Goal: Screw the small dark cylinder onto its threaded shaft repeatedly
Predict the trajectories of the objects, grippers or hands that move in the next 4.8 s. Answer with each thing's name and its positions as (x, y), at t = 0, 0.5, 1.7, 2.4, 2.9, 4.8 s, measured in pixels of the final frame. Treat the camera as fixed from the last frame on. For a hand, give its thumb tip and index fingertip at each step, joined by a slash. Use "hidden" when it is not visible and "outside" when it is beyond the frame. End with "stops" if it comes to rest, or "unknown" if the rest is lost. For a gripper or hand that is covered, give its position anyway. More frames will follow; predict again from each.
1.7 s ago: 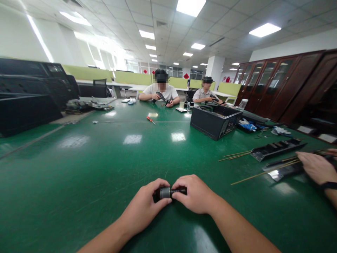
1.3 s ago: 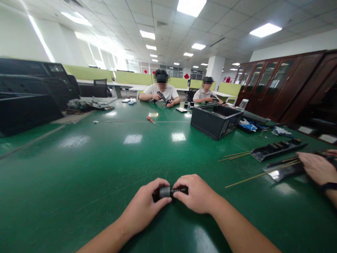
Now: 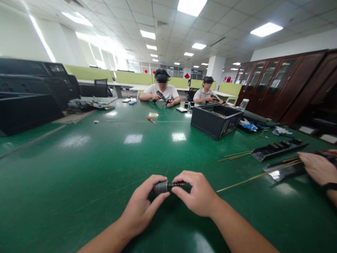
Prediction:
right hand: (173, 190)/(172, 188) (174, 188)/(173, 187) (177, 187)/(176, 185) (180, 184)/(178, 183) (181, 185)/(179, 184) (189, 171)/(189, 172)

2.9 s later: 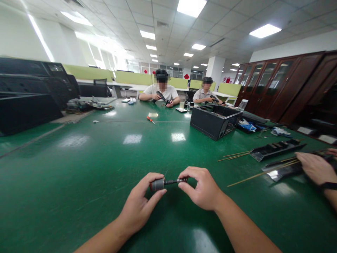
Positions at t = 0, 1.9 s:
right hand: (180, 184)/(179, 184) (189, 171)/(188, 172)

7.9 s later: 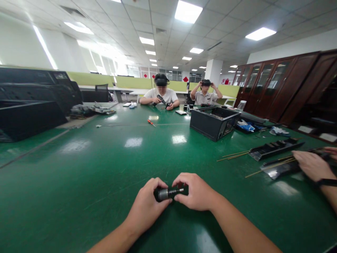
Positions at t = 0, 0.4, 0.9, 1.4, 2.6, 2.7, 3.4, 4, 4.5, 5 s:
right hand: (177, 199)/(174, 190) (175, 200)/(172, 194) (172, 200)/(172, 197) (173, 199)/(172, 197) (174, 199)/(174, 196) (174, 198)/(174, 196) (175, 198)/(176, 197) (176, 198)/(177, 197) (178, 197)/(177, 195) (178, 196)/(179, 194)

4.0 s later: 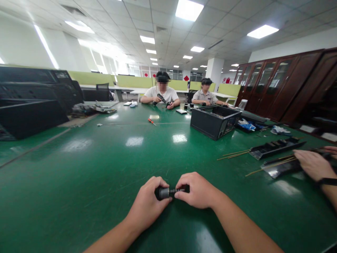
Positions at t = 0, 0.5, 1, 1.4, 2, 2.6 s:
right hand: (176, 196)/(177, 195) (178, 195)/(177, 193) (179, 194)/(179, 192) (179, 194)/(179, 192) (180, 192)/(181, 192) (182, 191)/(183, 191)

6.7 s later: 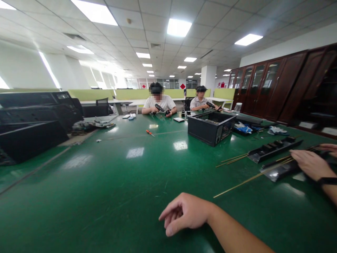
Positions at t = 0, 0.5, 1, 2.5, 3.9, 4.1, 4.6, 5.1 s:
right hand: (167, 245)/(159, 223) (167, 249)/(158, 225) (165, 235)/(158, 213) (172, 212)/(169, 207) (173, 207)/(171, 204) (173, 208)/(171, 204) (176, 207)/(174, 203) (178, 206)/(176, 203)

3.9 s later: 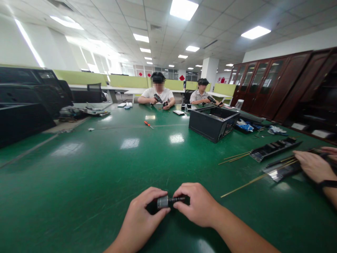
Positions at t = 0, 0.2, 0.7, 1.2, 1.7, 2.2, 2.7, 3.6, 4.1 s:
right hand: (176, 206)/(173, 202) (176, 206)/(174, 202) (179, 205)/(177, 201) (181, 204)/(179, 201) (180, 203)/(178, 201) (182, 201)/(179, 199) (182, 201)/(180, 199) (183, 199)/(180, 197) (184, 199)/(181, 196)

